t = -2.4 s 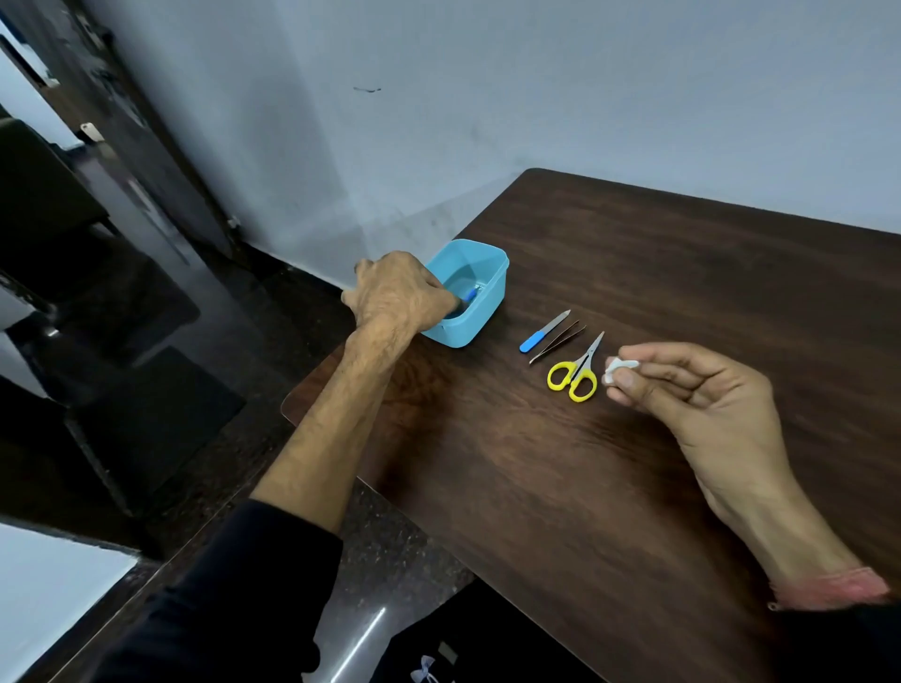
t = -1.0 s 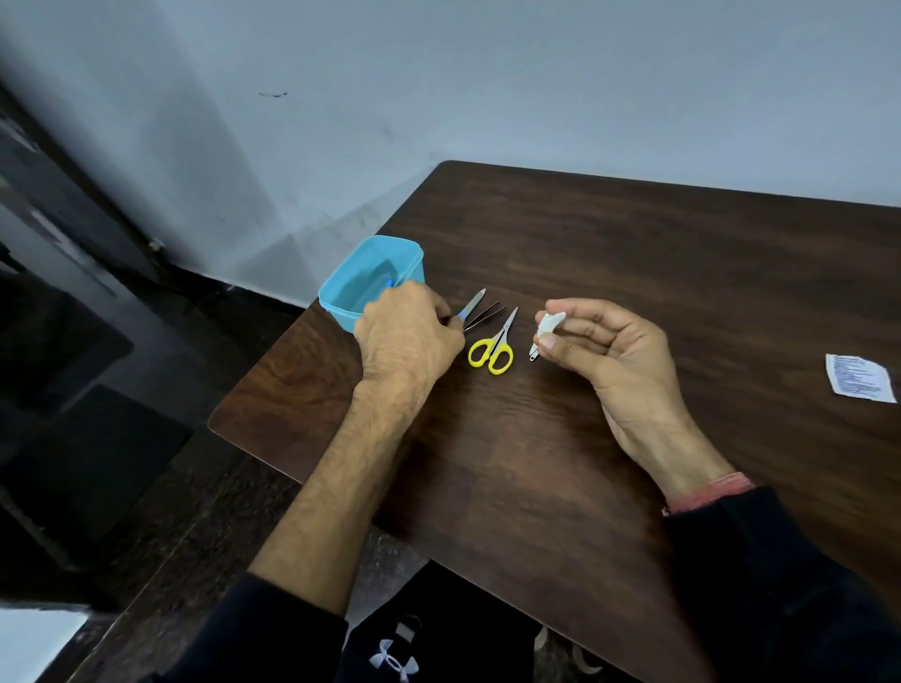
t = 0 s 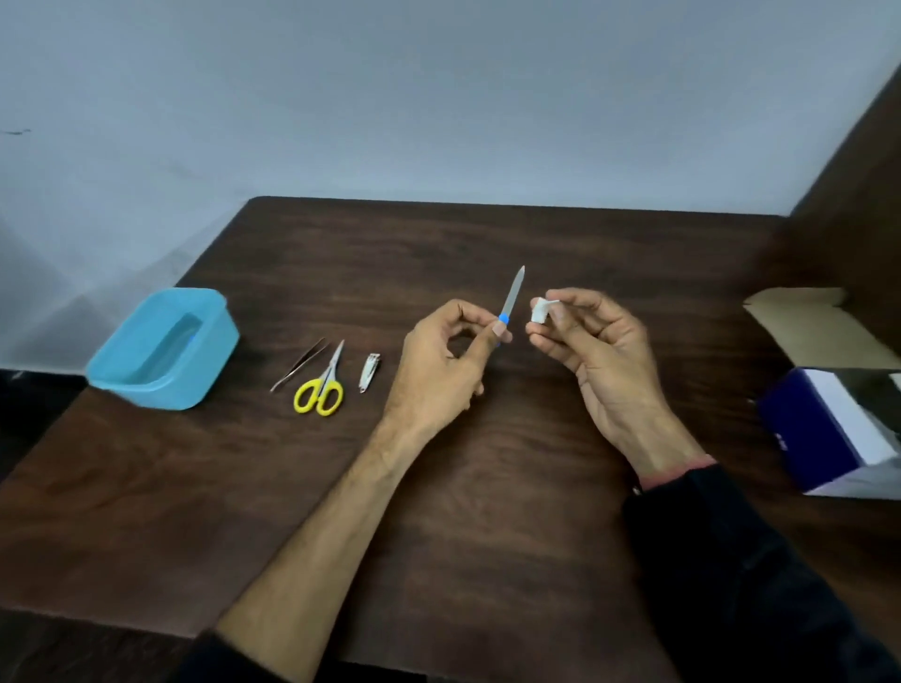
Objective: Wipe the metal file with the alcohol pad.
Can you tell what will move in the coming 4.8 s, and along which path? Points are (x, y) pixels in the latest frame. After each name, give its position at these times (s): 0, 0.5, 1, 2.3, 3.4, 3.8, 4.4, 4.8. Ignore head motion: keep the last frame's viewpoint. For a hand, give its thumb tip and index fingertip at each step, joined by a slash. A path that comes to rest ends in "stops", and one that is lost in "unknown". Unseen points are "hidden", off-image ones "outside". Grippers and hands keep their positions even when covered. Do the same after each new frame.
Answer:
metal nail file with blue handle: (508, 307) (486, 285) (521, 302) (519, 306) (510, 310) (507, 304) (514, 306) (513, 310)
white alcohol pad: (541, 310) (522, 285) (545, 282) (544, 281) (541, 292) (543, 289) (532, 289) (536, 293)
left hand: (495, 326)/(493, 331) (480, 297)/(481, 308) (508, 316)/(505, 321) (502, 317)/(502, 321) (506, 312)/(512, 314) (504, 305)/(512, 308) (503, 302)/(512, 332) (509, 306)/(518, 321)
right hand: (553, 311)/(549, 300) (541, 294)/(530, 293) (545, 289)/(544, 278) (557, 282)/(546, 277) (547, 295)/(540, 295) (558, 289)/(542, 287) (539, 296)/(538, 282) (544, 293)/(544, 288)

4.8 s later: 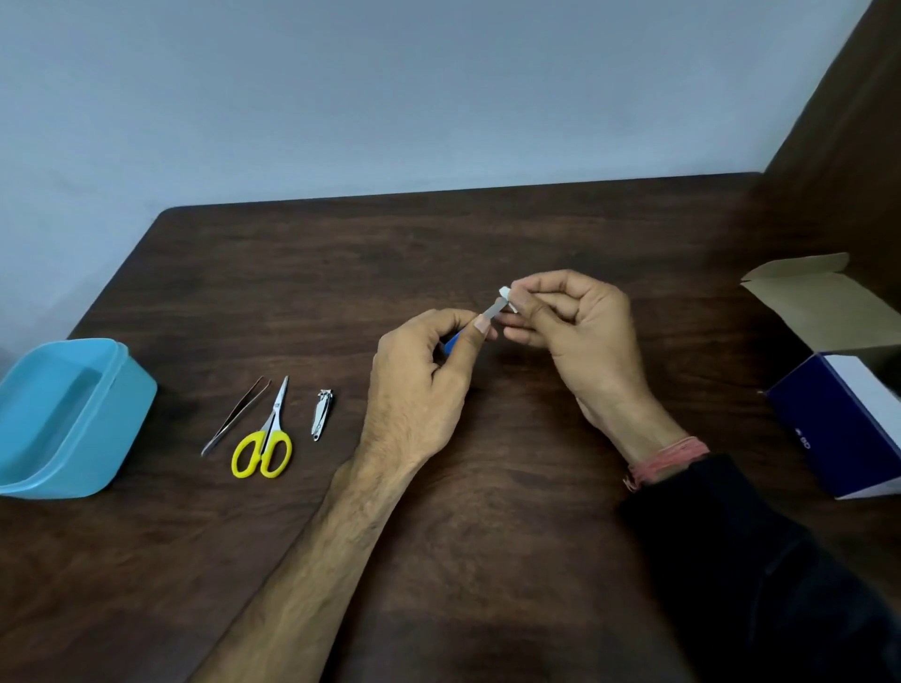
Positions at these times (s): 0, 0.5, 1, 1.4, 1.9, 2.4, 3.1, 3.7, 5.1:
white alcohol pad: (507, 296) (529, 280) (510, 293) (515, 297) (516, 295) (514, 297) (510, 300) hidden (493, 304)
left hand: (477, 317)/(489, 333) (489, 316)/(503, 331) (489, 323)/(499, 321) (491, 329)/(499, 323) (492, 329)/(500, 324) (491, 328)/(498, 325) (488, 325)/(502, 332) (484, 324)/(498, 329) (481, 320)/(500, 317)
right hand: (515, 295)/(515, 289) (543, 279)/(542, 281) (520, 294)/(518, 294) (526, 297)/(523, 300) (525, 297)/(523, 297) (526, 297)/(524, 297) (523, 295)/(524, 296) (519, 304)/(516, 309) (505, 308)/(505, 306)

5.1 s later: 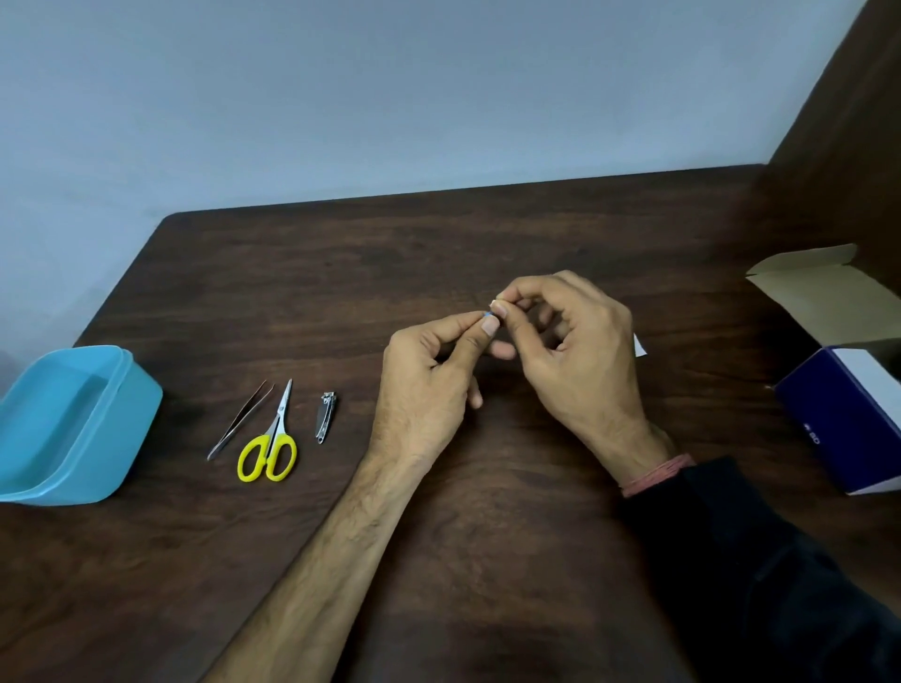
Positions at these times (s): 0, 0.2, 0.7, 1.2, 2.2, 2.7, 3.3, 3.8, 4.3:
white alcohol pad: (494, 303) (503, 297) (505, 296) (507, 296) (522, 285) (544, 275) (517, 290) stops
left hand: (483, 319)/(502, 316) (481, 328)/(509, 327) (471, 319)/(500, 323) (468, 323)/(496, 325) (466, 323)/(500, 320) (457, 317)/(478, 302) (473, 328)/(486, 311) (476, 326)/(488, 309) (485, 325)/(494, 312)
right hand: (506, 306)/(507, 305) (517, 300)/(515, 297) (516, 298)/(516, 297) (520, 297)/(521, 299) (530, 287)/(535, 291) (550, 275)/(555, 279) (526, 293)/(527, 289) stops

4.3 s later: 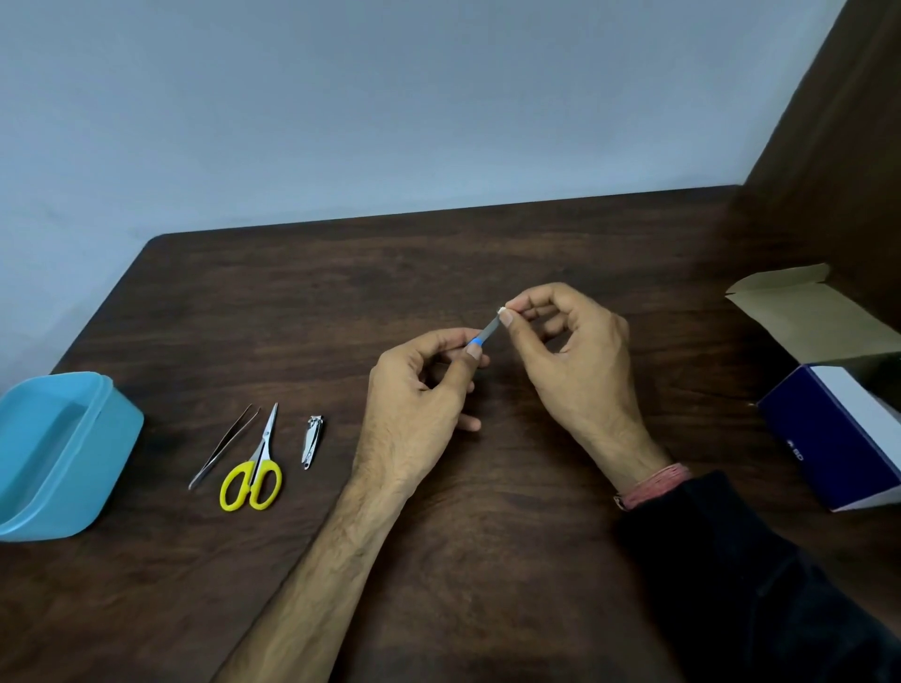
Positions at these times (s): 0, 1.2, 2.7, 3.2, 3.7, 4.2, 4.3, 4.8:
white alcohol pad: (503, 311) (493, 323) (493, 323) (495, 320) (483, 332) (496, 325) (484, 332) (497, 318)
right hand: (511, 312)/(515, 313) (506, 322)/(505, 323) (506, 325)/(505, 323) (504, 326)/(503, 324) (494, 337)/(493, 335) (504, 330)/(501, 328) (496, 336)/(495, 332) (508, 320)/(511, 317)

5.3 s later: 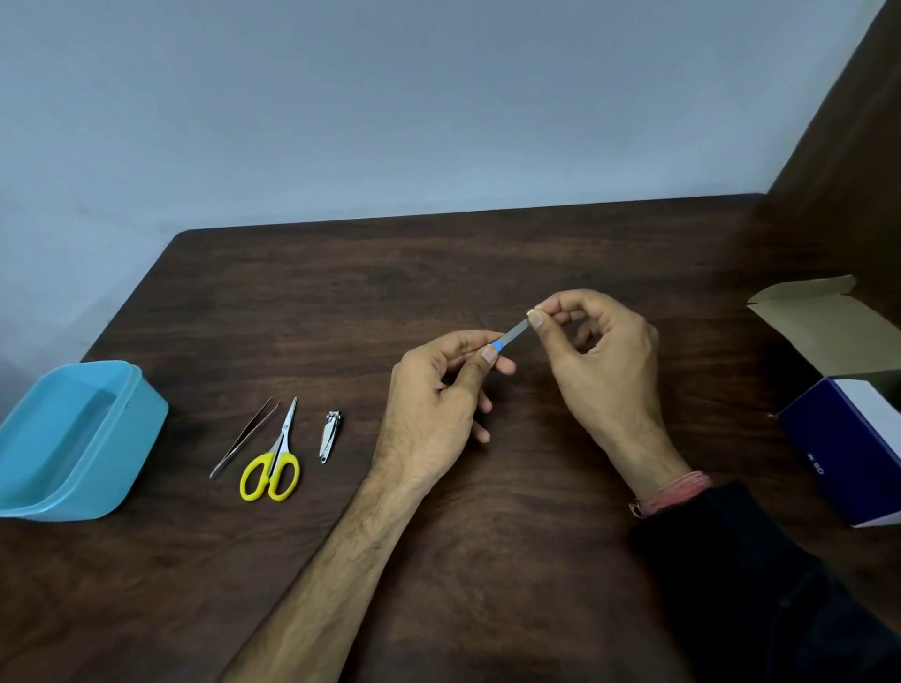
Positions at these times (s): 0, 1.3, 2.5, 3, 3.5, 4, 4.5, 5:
metal nail file with blue handle: (504, 339) (500, 341) (468, 330) (488, 336) (491, 335) (491, 341) (495, 344) (498, 348)
white alcohol pad: (532, 313) (515, 323) (487, 346) (491, 330) (492, 334) (493, 336) (500, 334) (508, 331)
left hand: (487, 350)/(502, 337) (484, 351)/(502, 337) (462, 325)/(483, 328) (481, 345)/(500, 314) (483, 349)/(493, 330) (483, 353)/(500, 332) (485, 357)/(502, 335) (485, 359)/(504, 338)
right hand: (537, 316)/(540, 315) (525, 326)/(528, 324) (494, 351)/(498, 344) (500, 337)/(506, 331) (501, 338)/(506, 335) (502, 342)/(505, 338) (511, 342)/(514, 339) (520, 336)/(524, 336)

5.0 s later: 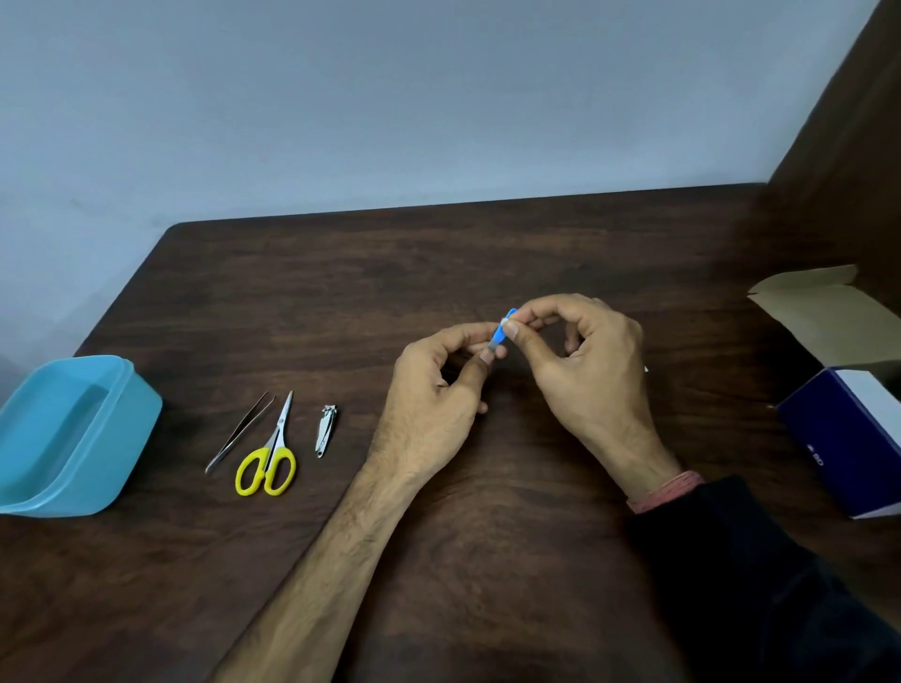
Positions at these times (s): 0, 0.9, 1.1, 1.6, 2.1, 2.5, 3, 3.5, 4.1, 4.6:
white alcohol pad: (505, 323) (487, 338) (495, 330) (499, 328) (500, 328) (489, 336) (492, 335) (499, 328) (500, 322) (508, 317)
right hand: (518, 329)/(522, 327) (503, 342)/(506, 340) (507, 339)/(510, 336) (509, 335)/(515, 335) (511, 334)/(517, 335) (502, 341)/(507, 340) (503, 338)/(510, 339) (508, 333)/(516, 329) (509, 328)/(514, 325) (515, 321)/(522, 321)

